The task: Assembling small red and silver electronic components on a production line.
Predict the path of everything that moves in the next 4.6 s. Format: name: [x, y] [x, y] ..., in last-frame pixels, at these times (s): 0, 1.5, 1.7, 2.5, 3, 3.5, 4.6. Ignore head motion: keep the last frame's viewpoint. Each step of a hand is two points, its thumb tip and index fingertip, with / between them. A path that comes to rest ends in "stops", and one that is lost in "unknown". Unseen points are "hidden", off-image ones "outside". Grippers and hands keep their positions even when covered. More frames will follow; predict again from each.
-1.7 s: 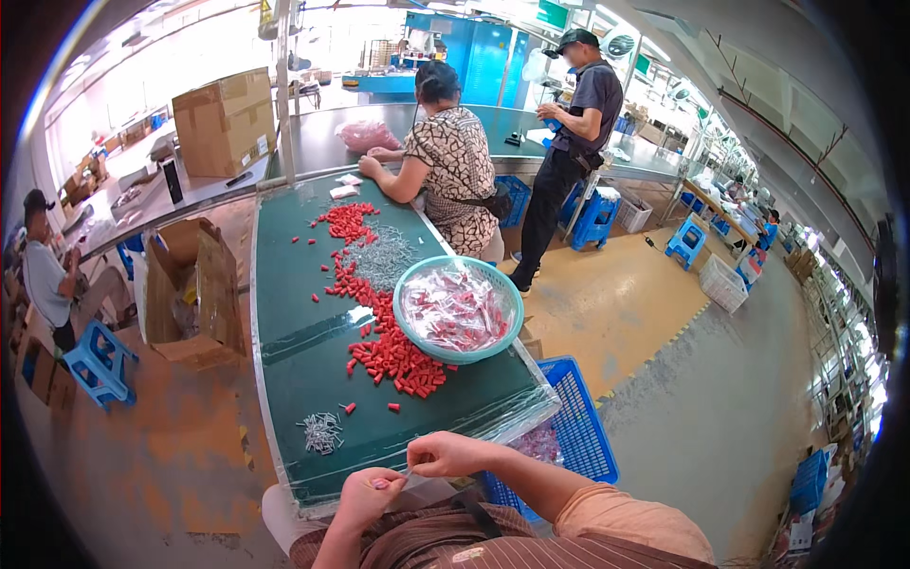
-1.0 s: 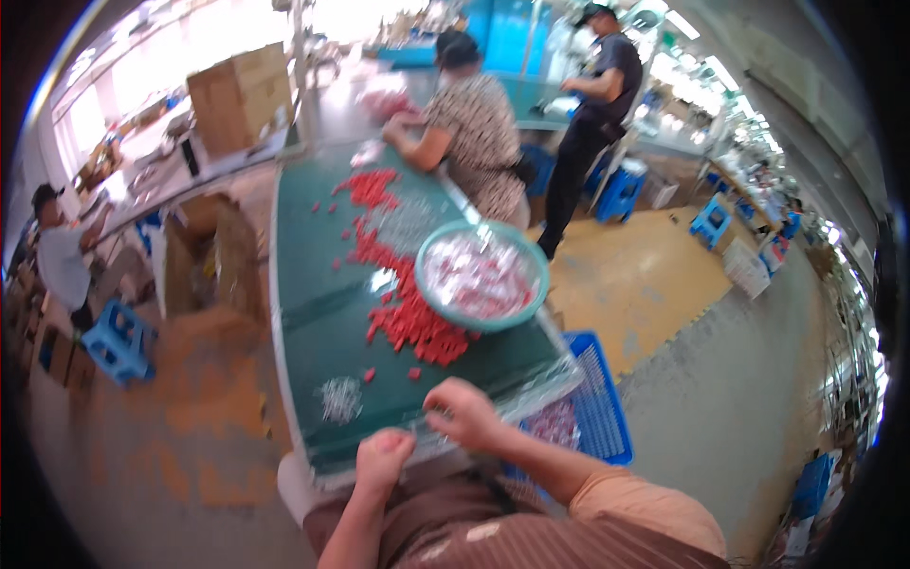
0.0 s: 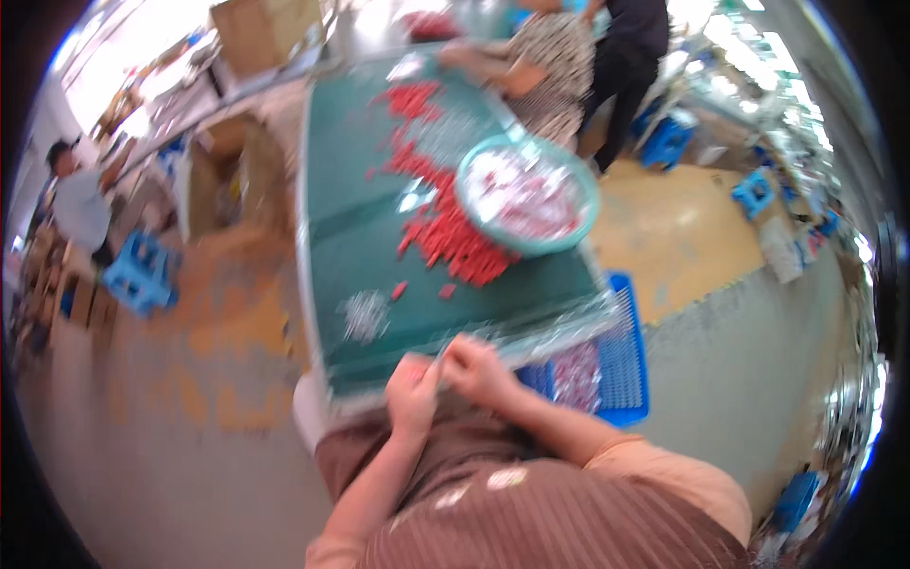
small clear zip bag: [439, 357] [431, 361] [428, 366] [403, 366] [406, 363] [407, 362] [409, 346]
stack of empty zip bags: hidden hidden [407, 373] [377, 378] [376, 376] [375, 376] [395, 345]
left hand: [437, 368]/[433, 374] [431, 372]/[426, 371] [423, 368]/[423, 372] [395, 368]/[394, 374] [394, 365]/[395, 368] [395, 368]/[394, 370] [408, 345]/[402, 349]
right hand: [448, 362]/[452, 362] [436, 381]/[440, 377] [438, 371]/[439, 368] [395, 318]/[396, 313] [413, 312]/[413, 309] [407, 311]/[408, 308] [419, 344]/[418, 338]

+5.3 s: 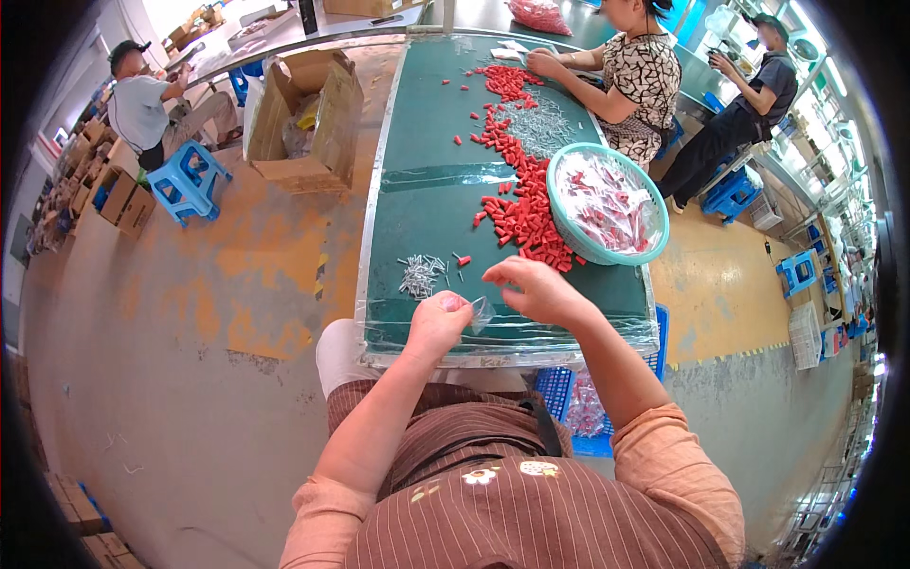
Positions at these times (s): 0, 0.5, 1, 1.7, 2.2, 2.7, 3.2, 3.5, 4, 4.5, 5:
small clear zip bag: [481, 313] [474, 315] [472, 312] [474, 311] [484, 312] [495, 313] [495, 318] [495, 317] [500, 318] [501, 328] [501, 315]
stack of empty zip bags: [451, 303] [444, 310] [433, 307] [439, 306] [468, 314] [467, 308] [476, 315] [478, 315] [472, 328] [467, 328] [461, 317]
few red plastic plugs: hidden hidden [528, 263] [532, 268] [517, 284] [497, 305] [497, 315] [499, 319] [502, 327] [505, 334] [499, 318]
left hand: [470, 309]/[468, 311] [460, 313]/[459, 315] [456, 309]/[455, 314] [455, 309]/[454, 316] [483, 314]/[475, 316] [488, 312]/[482, 315] [493, 319]/[488, 319] [494, 318]/[491, 320] [499, 328]/[501, 328] [490, 334]/[490, 334] [489, 316]/[489, 316]
right hand: [508, 292]/[492, 277] [525, 292]/[522, 285] [532, 271]/[535, 262] [549, 274]/[545, 274] [490, 319]/[489, 308] [521, 307]/[515, 295] [508, 322]/[511, 319] [510, 323]/[509, 319] [510, 324]/[508, 319] [512, 325]/[510, 319] [516, 315]/[518, 303]

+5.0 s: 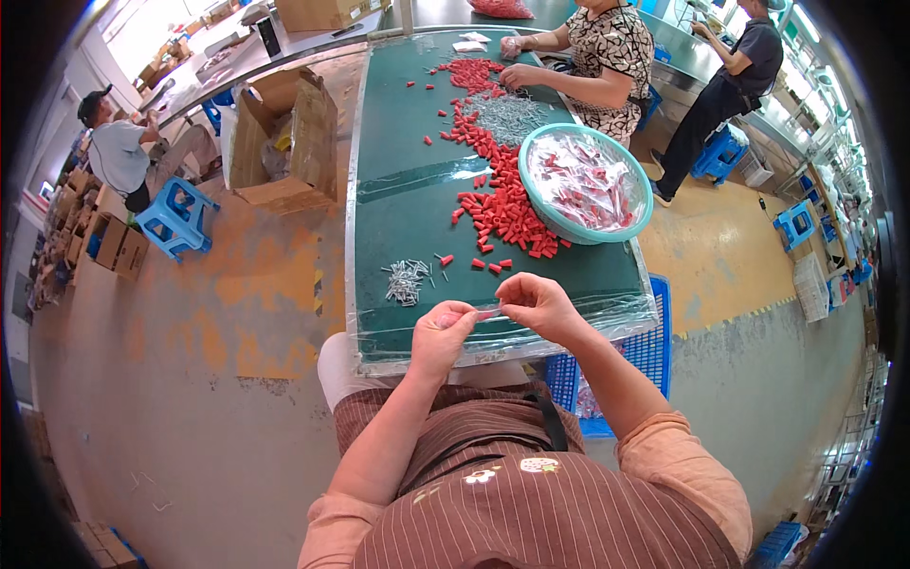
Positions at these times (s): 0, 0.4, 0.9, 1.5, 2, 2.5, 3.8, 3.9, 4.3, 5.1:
small clear zip bag: [486, 313] [500, 312] [493, 306] hidden hidden hidden [602, 323] [612, 325] [667, 351] hidden
stack of empty zip bags: [446, 320] hidden hidden hidden hidden hidden [458, 371] [466, 370] [496, 375] [494, 383]
few red plastic plugs: [485, 316] [488, 314] [491, 313] hidden hidden hidden [600, 323] [610, 326] [661, 354] hidden
left hand: [474, 316]/[475, 315] [492, 313]/[490, 315] [482, 307]/[480, 310] [456, 308]/[454, 310] [445, 343]/[446, 341] [450, 343]/[445, 343] [478, 351]/[489, 331] [479, 351]/[489, 331] [517, 349]/[518, 349] [506, 366]/[505, 363]
right hand: [502, 311]/[502, 298] [516, 305]/[515, 294] [506, 296]/[502, 283] [475, 294]/[470, 285] [457, 336]/[456, 328] [455, 336]/[455, 329] [623, 313]/[621, 317] [632, 314]/[629, 319] [680, 343]/[678, 339] [514, 365]/[514, 358]

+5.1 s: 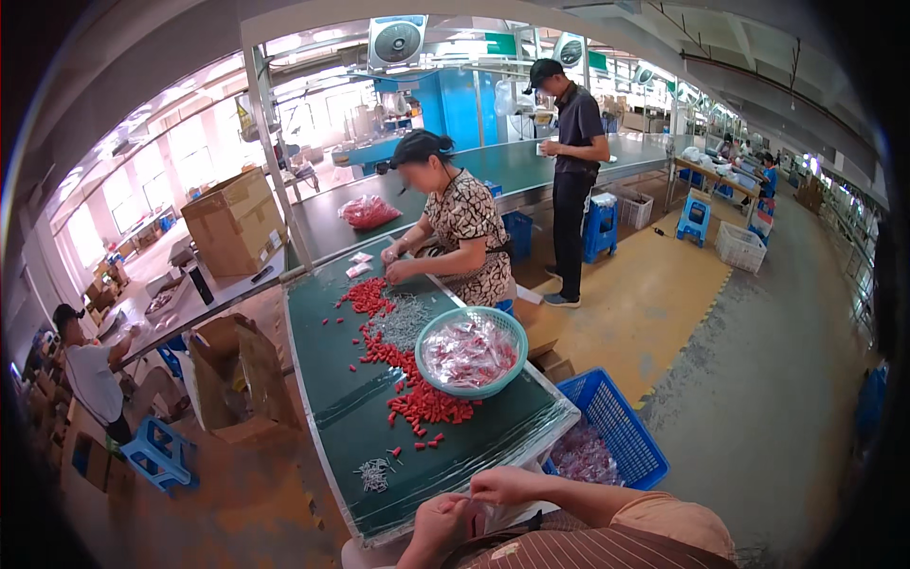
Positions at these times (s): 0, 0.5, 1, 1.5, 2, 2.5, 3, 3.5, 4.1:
small clear zip bag: [476, 508] [465, 491] [458, 482] [464, 489] [469, 495] [449, 497] [419, 510] [407, 506] [408, 503]
stack of empty zip bags: [466, 516] hidden hidden hidden hidden [432, 515] [403, 529] [391, 523] [387, 518]
left hand: [469, 501]/[468, 500] [464, 497]/[465, 496] [466, 498]/[458, 500] [467, 498]/[459, 505] [468, 496]/[465, 501] [448, 506]/[448, 507] [414, 521]/[414, 521] [401, 515]/[402, 518] [401, 511]/[401, 514]
right hand: [477, 498]/[477, 495] [469, 493]/[469, 490] [464, 494]/[465, 491] [469, 492]/[473, 489] [474, 498]/[477, 497] [454, 484]/[455, 481] [404, 466]/[407, 458] [402, 444]/[407, 441] [400, 445]/[401, 443]

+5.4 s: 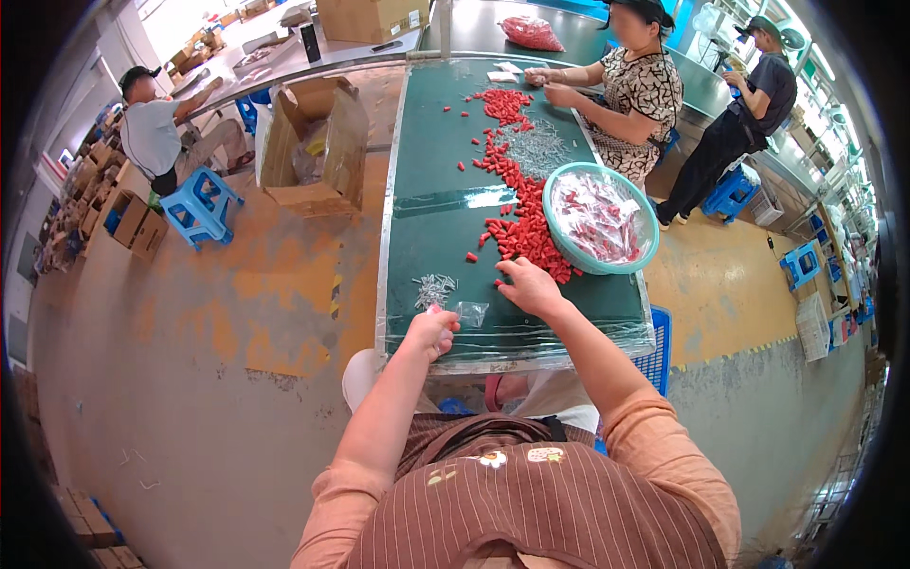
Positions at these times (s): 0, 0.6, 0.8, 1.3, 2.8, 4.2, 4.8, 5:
small clear zip bag: [471, 313] [476, 308] [463, 326] [468, 310] [500, 331] [518, 325] [541, 326] [543, 329]
stack of empty zip bags: [444, 336] hidden hidden hidden [477, 320] [488, 322] [503, 345] [508, 344]
few red plastic plugs: [499, 282] [495, 299] [496, 298] [500, 295] hidden hidden [540, 335] [543, 336]
left hand: [458, 315]/[453, 320] [459, 318]/[454, 324] [451, 321]/[447, 327] [458, 313]/[453, 316] [499, 326]/[496, 330] [513, 325]/[511, 324] [528, 348]/[530, 343] [538, 350]/[541, 346]
right hand: [504, 287]/[503, 273] [501, 306]/[502, 294] [477, 308]/[476, 300] [490, 306]/[493, 301] [511, 339]/[513, 332] [522, 326]/[525, 314] [553, 316]/[552, 310] [554, 320]/[551, 312]

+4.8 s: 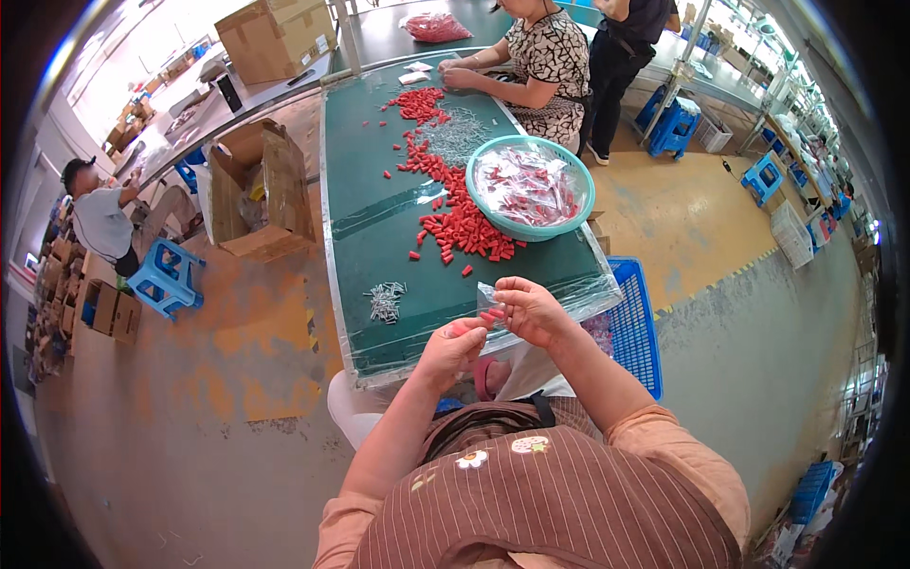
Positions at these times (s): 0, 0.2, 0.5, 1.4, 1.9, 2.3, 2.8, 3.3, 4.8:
left hand: [483, 329]/[487, 324] [494, 328]/[497, 323] [495, 328]/[496, 326] [472, 322]/[473, 329] [468, 324]/[475, 325] [461, 324]/[467, 323] [463, 337]/[463, 336] [474, 340]/[471, 344] [469, 341]/[466, 343]
right hand: [501, 292]/[499, 286] [502, 295]/[498, 289] [507, 295]/[504, 289] [510, 324]/[507, 316] [491, 331]/[490, 331] [498, 322]/[497, 324] [484, 320]/[484, 314] [475, 334]/[479, 330] [477, 341]/[478, 335]

